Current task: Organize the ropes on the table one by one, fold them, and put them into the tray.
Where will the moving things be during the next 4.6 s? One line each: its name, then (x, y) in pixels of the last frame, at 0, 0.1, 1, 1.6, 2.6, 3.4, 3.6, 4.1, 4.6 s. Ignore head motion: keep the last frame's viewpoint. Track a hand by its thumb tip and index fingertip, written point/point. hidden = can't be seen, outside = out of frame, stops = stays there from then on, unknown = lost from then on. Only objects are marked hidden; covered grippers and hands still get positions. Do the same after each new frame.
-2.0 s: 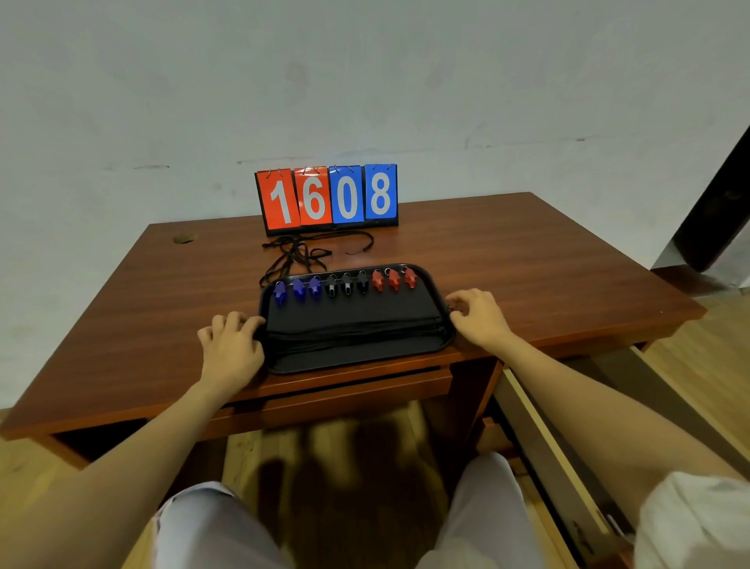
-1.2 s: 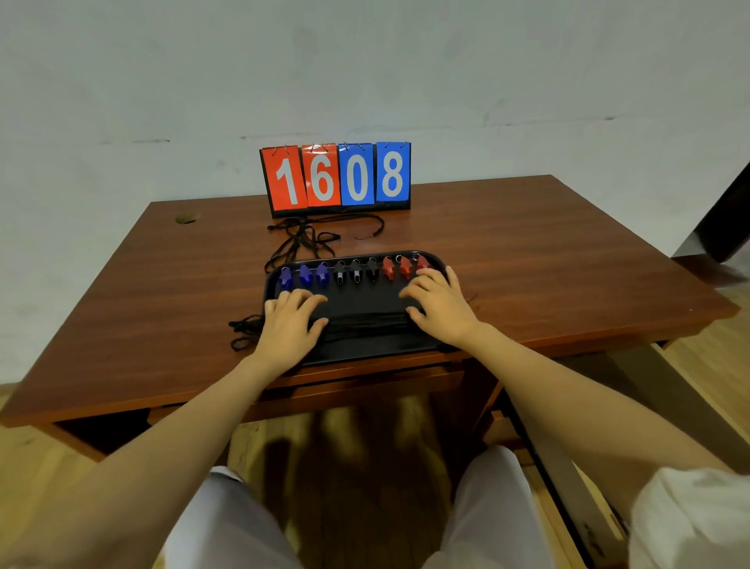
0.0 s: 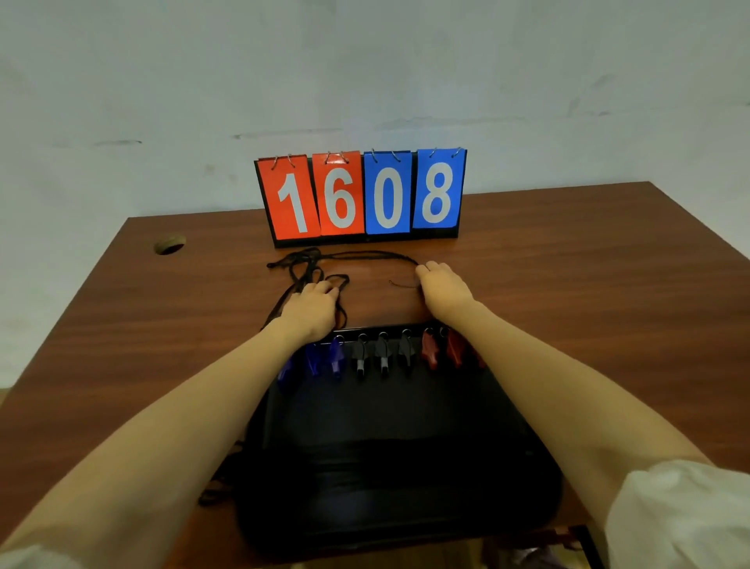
black rope lanyard: (340, 256) (343, 258) (383, 177) (363, 258) (346, 228) (372, 370) (379, 414) (387, 436) (389, 445)
left hand: (328, 307)/(333, 287) (335, 303)/(332, 289) (327, 211)/(327, 216) (277, 211)/(281, 215) (299, 230)/(304, 225) (236, 393)/(251, 370) (248, 425)/(231, 437) (247, 443)/(249, 440) (243, 453)/(248, 441)
right hand: (432, 282)/(419, 272) (428, 271)/(422, 268) (539, 86)/(520, 90) (514, 201)/(507, 204) (375, 230)/(381, 234) (508, 363)/(502, 365) (517, 403)/(510, 404) (528, 442)/(539, 447) (550, 444)/(545, 443)

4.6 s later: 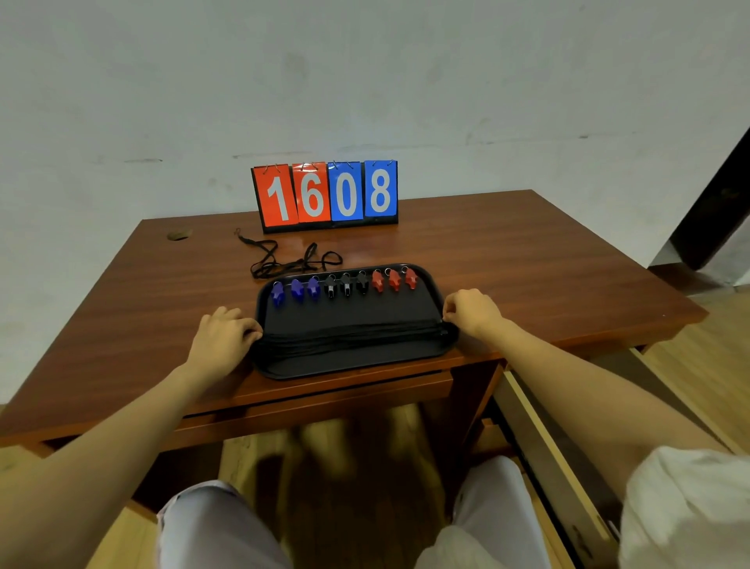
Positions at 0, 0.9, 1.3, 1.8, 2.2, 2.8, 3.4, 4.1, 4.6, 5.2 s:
black rope lanyard: (308, 260) (308, 260) (308, 260) (303, 260) (301, 213) (322, 162) (337, 198) (353, 311) (354, 330) (347, 332)
left hand: (256, 327)/(257, 326) (305, 325)/(302, 306) (277, 263)/(281, 259) (281, 268)/(283, 269) (281, 222)/(282, 212) (278, 193)/(278, 202) (256, 218)/(255, 229) (255, 313)/(258, 313) (258, 332)/(260, 334) (271, 338)/(271, 323)
right hand: (449, 312)/(448, 315) (382, 312)/(375, 294) (336, 254)/(331, 257) (318, 262)/(320, 267) (316, 192)/(319, 194) (377, 116)/(378, 123) (428, 170)/(426, 171) (449, 297)/(447, 299) (449, 319)/(448, 322) (438, 317)/(430, 309)

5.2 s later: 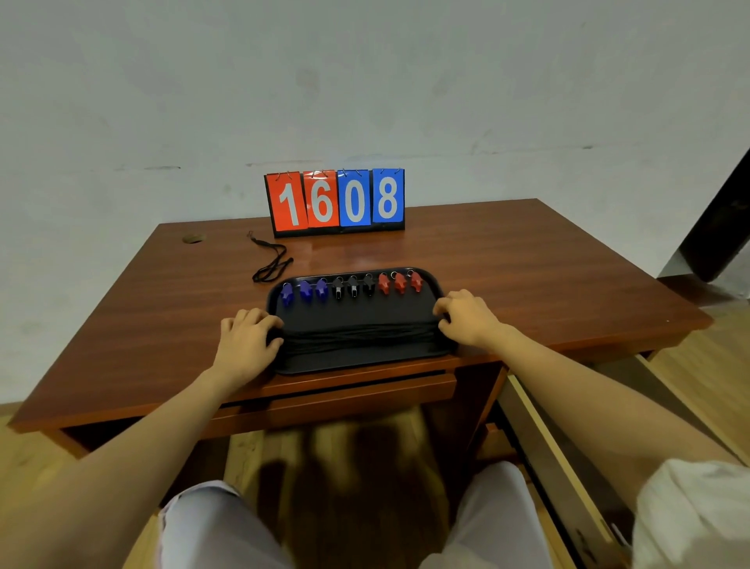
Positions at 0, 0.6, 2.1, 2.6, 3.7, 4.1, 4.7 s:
black rope lanyard: (274, 260) (274, 260) (282, 267) (293, 249) (329, 211) (347, 252) (360, 306)
left hand: (280, 334)/(280, 320) (307, 321)/(301, 303) (272, 276)/(271, 269) (285, 242)/(278, 231) (252, 230)/(253, 221) (268, 267)/(266, 263) (264, 311)/(259, 318)
right hand: (442, 317)/(435, 310) (368, 316)/(362, 300) (313, 257)/(305, 255) (309, 222)/(308, 225) (408, 194)/(409, 189) (440, 232)/(438, 232) (462, 287)/(462, 291)

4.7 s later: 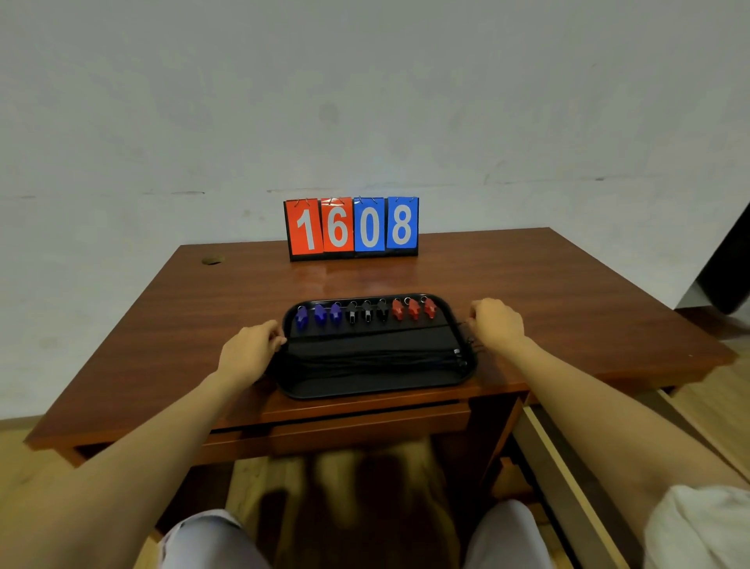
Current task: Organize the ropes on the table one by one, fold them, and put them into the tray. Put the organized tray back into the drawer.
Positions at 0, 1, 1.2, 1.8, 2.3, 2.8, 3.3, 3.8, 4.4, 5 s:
black plastic tray: (374, 345) (374, 345) (374, 345) (374, 345) (374, 345) (371, 345) (379, 336) (391, 333) (392, 335) (414, 355)
black rope lanyard: (375, 332) (375, 355) (373, 356) (373, 356) (373, 356) hidden hidden hidden hidden hidden
left hand: (280, 334)/(274, 341) (294, 352)/(294, 330) (304, 369)/(302, 337) (298, 370)/(301, 351) (346, 370)/(343, 356) (393, 386)/(392, 385) (378, 376)/(375, 373) (351, 344)/(339, 339) (332, 334)/(330, 321) (350, 337)/(351, 341)
right hand: (477, 315)/(477, 319) (458, 328)/(457, 321) (439, 363)/(425, 335) (450, 355)/(433, 335) (431, 347)/(427, 326) (459, 334)/(454, 319) (463, 350)/(473, 319) (447, 355)/(463, 360) (463, 319)/(465, 325) (476, 329)/(474, 332)

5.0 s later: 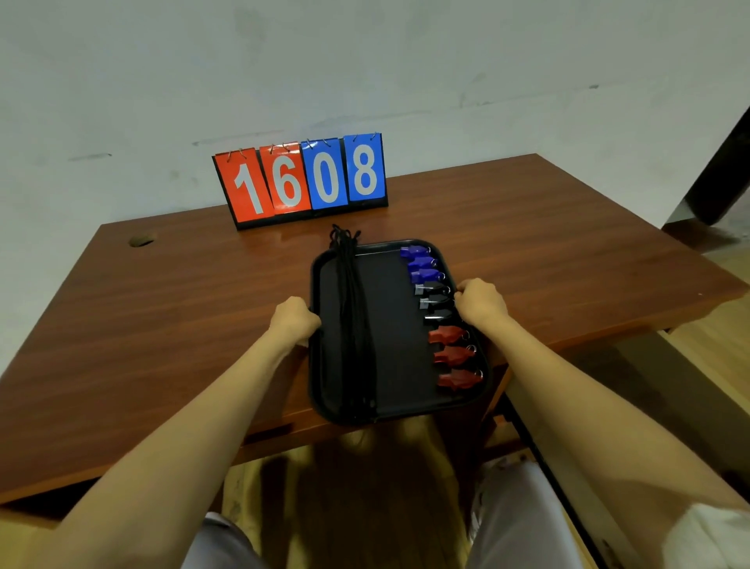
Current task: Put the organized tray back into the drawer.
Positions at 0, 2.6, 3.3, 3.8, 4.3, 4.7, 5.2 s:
black plastic tray: (393, 328) (721, 504) (658, 438) (632, 434) (614, 433) (602, 434) (597, 435)
left hand: (313, 322)/(315, 326) (645, 485)/(628, 490) (600, 424)/(588, 430) (584, 408)/(577, 411) (584, 424)/(580, 423) (583, 432)/(573, 426) (574, 435)/(565, 425)

